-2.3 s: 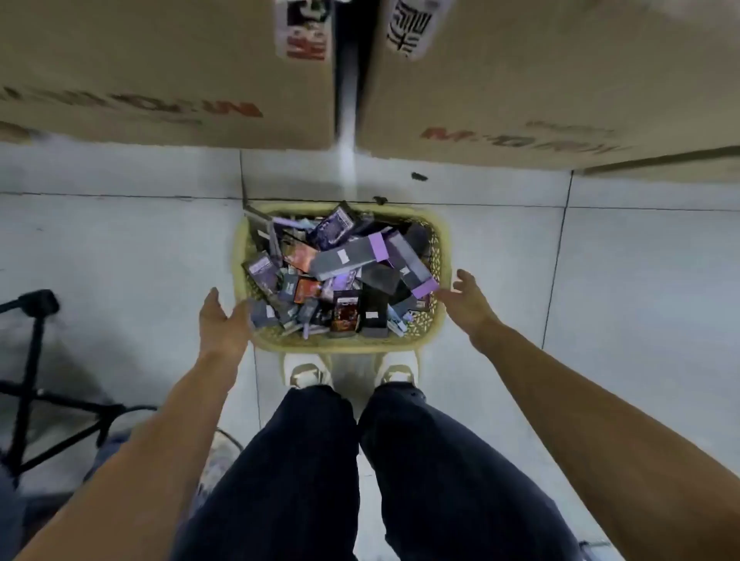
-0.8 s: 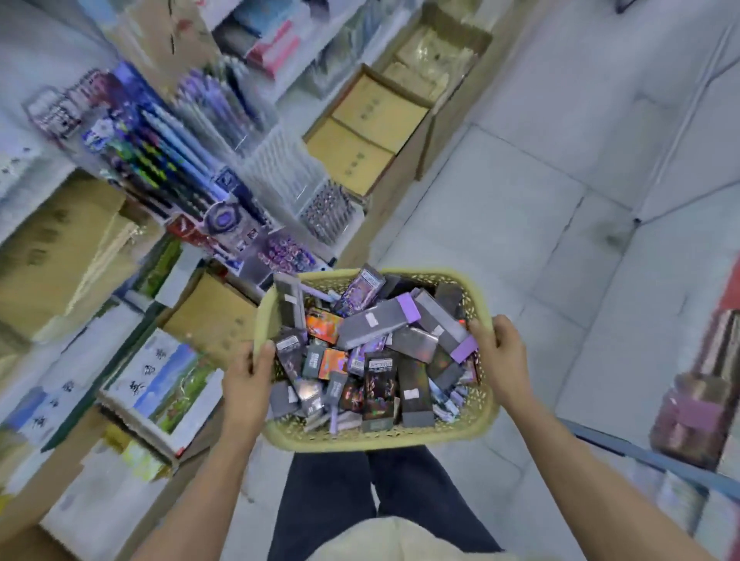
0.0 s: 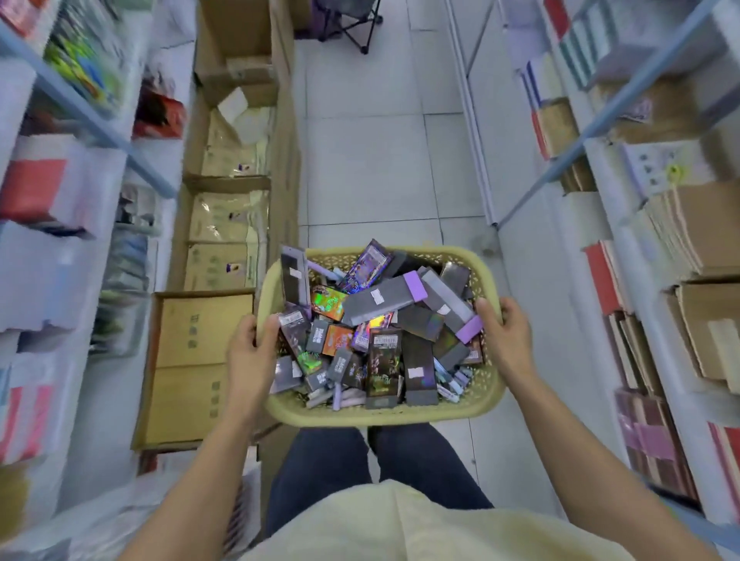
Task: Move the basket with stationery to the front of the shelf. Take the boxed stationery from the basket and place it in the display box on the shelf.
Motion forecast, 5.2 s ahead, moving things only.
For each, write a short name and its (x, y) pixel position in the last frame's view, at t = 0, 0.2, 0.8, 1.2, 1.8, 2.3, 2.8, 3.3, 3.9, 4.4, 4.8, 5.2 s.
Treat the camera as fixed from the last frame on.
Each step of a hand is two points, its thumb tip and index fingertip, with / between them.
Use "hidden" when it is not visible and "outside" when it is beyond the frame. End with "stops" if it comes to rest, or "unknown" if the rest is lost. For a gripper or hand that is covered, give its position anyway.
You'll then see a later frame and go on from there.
yellow plastic basket of stationery: (379, 335) (376, 245) (381, 30) outside outside outside outside outside outside outside (433, 9) (434, 15)
left hand: (275, 314)/(279, 330) (280, 221)/(278, 240) (309, 0)/(306, 24) outside outside outside outside outside outside outside outside outside
right hand: (479, 300)/(482, 314) (468, 216)/(469, 233) (454, 22)/(456, 23) outside outside outside outside outside outside outside (445, 29)/(440, 31) (448, 32)/(445, 38)

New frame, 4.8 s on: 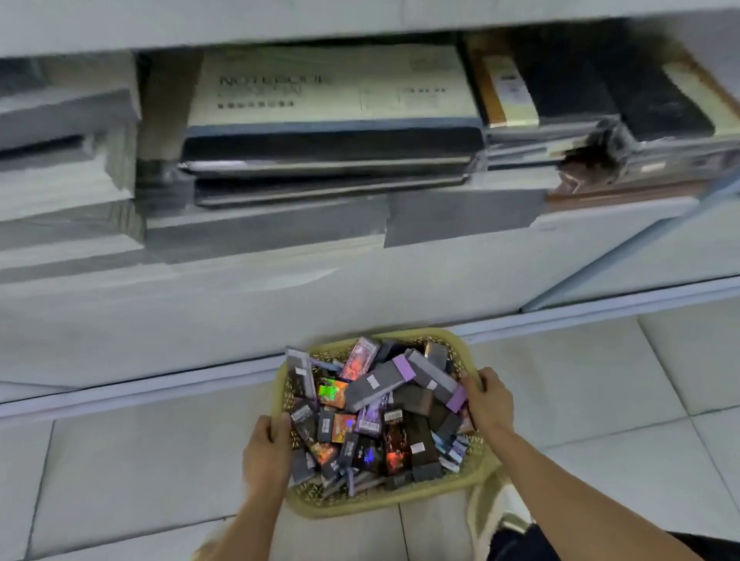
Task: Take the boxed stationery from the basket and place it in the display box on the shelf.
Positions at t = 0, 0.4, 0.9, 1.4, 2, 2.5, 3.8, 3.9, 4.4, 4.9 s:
purple-capped Kuromi lead case: (379, 383) (379, 383) (394, 409) (359, 417) (302, 516) outside hidden hidden hidden hidden
purple-capped Kuromi lead case: (436, 379) (436, 379) (431, 391) (390, 425) (313, 492) outside hidden hidden hidden hidden
dark brown holographic box: (395, 445) (395, 445) (395, 445) (395, 445) outside hidden hidden hidden hidden hidden
left hand: (281, 415)/(280, 439) (292, 411)/(285, 425) (378, 389)/(373, 363) (372, 379)/(367, 369) (345, 416)/(337, 403) (249, 360)/(236, 346) unknown
right hand: (468, 374)/(471, 390) (465, 363)/(469, 371) (422, 381)/(432, 361) (396, 372)/(400, 357) (391, 404)/(396, 399) (337, 356)/(329, 326) unknown

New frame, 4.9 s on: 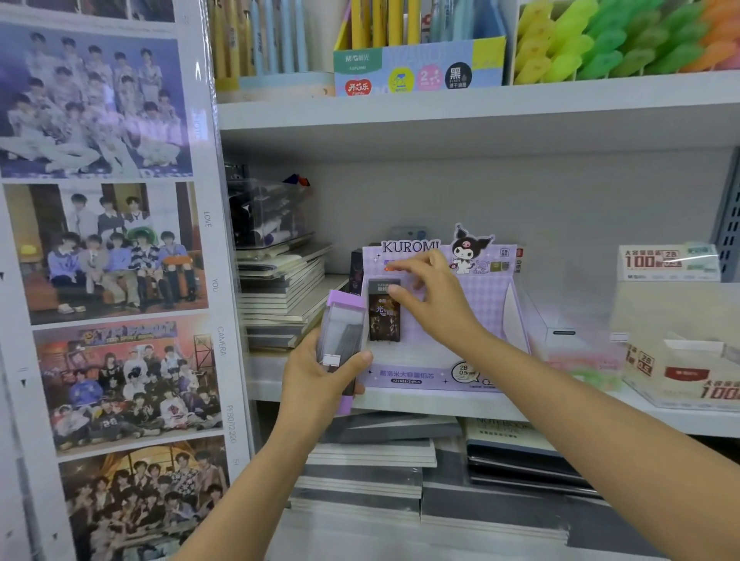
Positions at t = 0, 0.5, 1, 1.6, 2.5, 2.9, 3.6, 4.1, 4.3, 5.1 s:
purple-capped Kuromi lead case: (345, 331) (348, 336) (353, 336) (362, 328) (362, 345) (376, 358) (462, 281) (441, 313) (432, 312) (431, 324)
purple-capped Kuromi lead case: (341, 359) (382, 345) (399, 318) (433, 297) (431, 306) (432, 313) (434, 319) hidden hidden hidden
left hand: (369, 350)/(353, 326) (375, 337)/(372, 331) (364, 307)/(384, 316) (351, 313)/(381, 322) (372, 344)/(376, 326) (382, 354)/(390, 338) (413, 369)/(412, 333) (419, 397)/(431, 352) (416, 398)/(429, 353) outside
right hand: (391, 285)/(389, 267) (405, 310)/(399, 285) (424, 326)/(417, 335) (444, 265)/(443, 250) (438, 282)/(438, 273) (436, 298)/(434, 284) (476, 256)/(472, 247) (446, 286)/(442, 270) (431, 287)/(426, 273) outside

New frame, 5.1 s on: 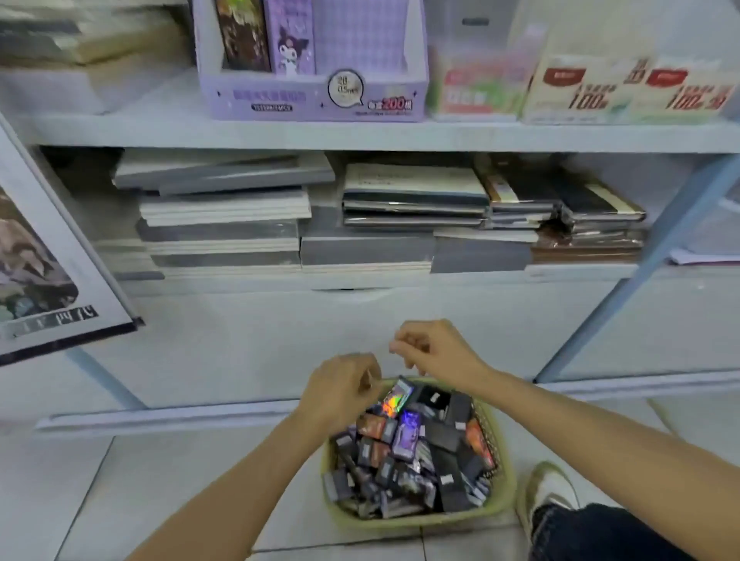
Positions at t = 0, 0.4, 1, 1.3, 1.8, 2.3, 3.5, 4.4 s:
black holographic box: (407, 482) (407, 482) (380, 454) (383, 455) (363, 469) (346, 470) (77, 97) (89, 86)
purple holographic box: (407, 433) (407, 433) (438, 432) (416, 425) (389, 452) (373, 457) (126, 29) (118, 12)
dark purple holographic box: hidden hidden hidden hidden (413, 436) (410, 450) outside (245, 20)
left hand: (379, 379)/(379, 376) (404, 480)/(389, 445) (384, 440)/(377, 444) (374, 423)/(374, 430) (388, 442)/(376, 435) (372, 448)/(362, 442) (157, 29)/(153, 43) (153, 35)/(140, 45)
right hand: (392, 342)/(398, 350) (436, 442)/(443, 422) (448, 430)/(462, 442) (431, 434)/(423, 428) (409, 443)/(404, 446) (402, 447)/(421, 412) outside outside

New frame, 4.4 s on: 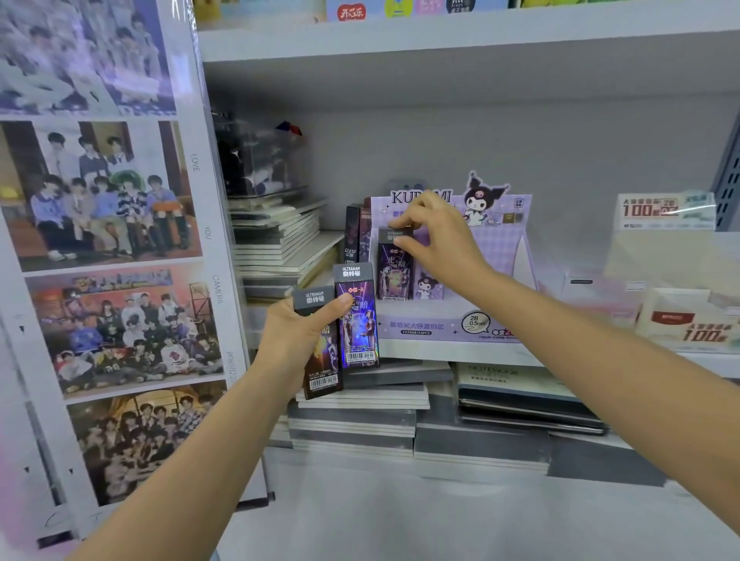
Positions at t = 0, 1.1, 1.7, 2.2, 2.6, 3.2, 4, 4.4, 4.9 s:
black holographic box: (318, 344) (333, 328) (334, 329) (350, 328) (403, 300) (410, 267) (397, 272) stops
purple holographic box: (357, 317) (408, 256) (399, 268) (402, 259) (402, 259) (402, 259) hidden hidden hidden
left hand: (351, 298)/(337, 297) (324, 276)/(338, 282) (339, 298)/(339, 282) (361, 317)/(357, 286) (396, 305)/(382, 272) (395, 359)/(398, 302) (392, 364)/(398, 308) outside outside
right hand: (395, 240)/(393, 226) (413, 227)/(409, 216) (403, 240)/(396, 227) (408, 232)/(403, 221) (418, 273)/(413, 268) (423, 246)/(419, 236) (409, 265)/(404, 229) (460, 546)/(462, 555) outside

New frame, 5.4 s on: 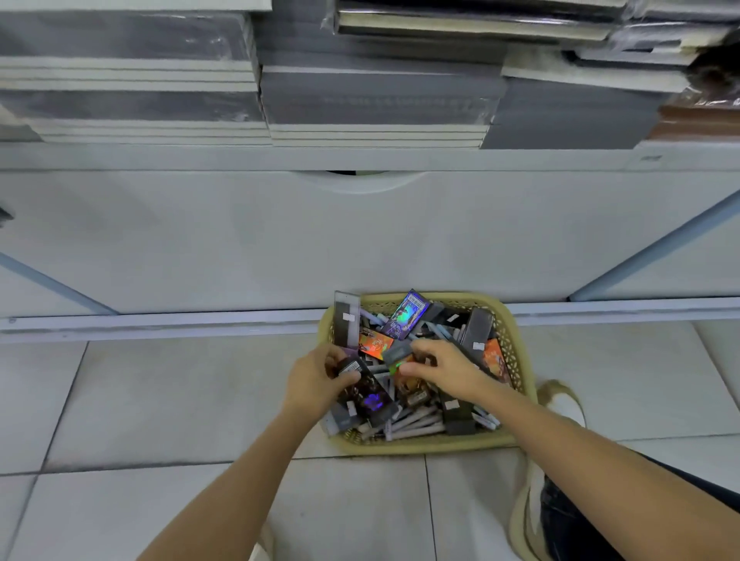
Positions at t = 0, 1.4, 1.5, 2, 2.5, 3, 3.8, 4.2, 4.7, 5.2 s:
black box with grey cap: (368, 393) (299, 369) (300, 364) (305, 356) (294, 344) (202, 295) hidden hidden hidden hidden
orange holographic box: (406, 370) (306, 356) (308, 352) (316, 342) (301, 329) (199, 267) hidden hidden hidden hidden
purple-capped Kuromi lead case: (347, 319) (342, 328) (346, 336) (347, 342) (334, 329) (263, 257) hidden hidden hidden hidden
violet rainbow holographic box: (406, 315) (406, 315) (406, 315) (407, 315) (390, 290) (316, 259) hidden hidden hidden hidden
left hand: (359, 374)/(345, 362) (318, 341)/(330, 356) (321, 330)/(337, 348) (346, 356)/(340, 349) (335, 336)/(330, 335) (287, 266)/(279, 258) unknown
right hand: (399, 366)/(399, 361) (344, 315)/(343, 318) (354, 337)/(342, 335) (409, 299)/(421, 290) (419, 276)/(414, 268) (330, 296)/(337, 236) unknown

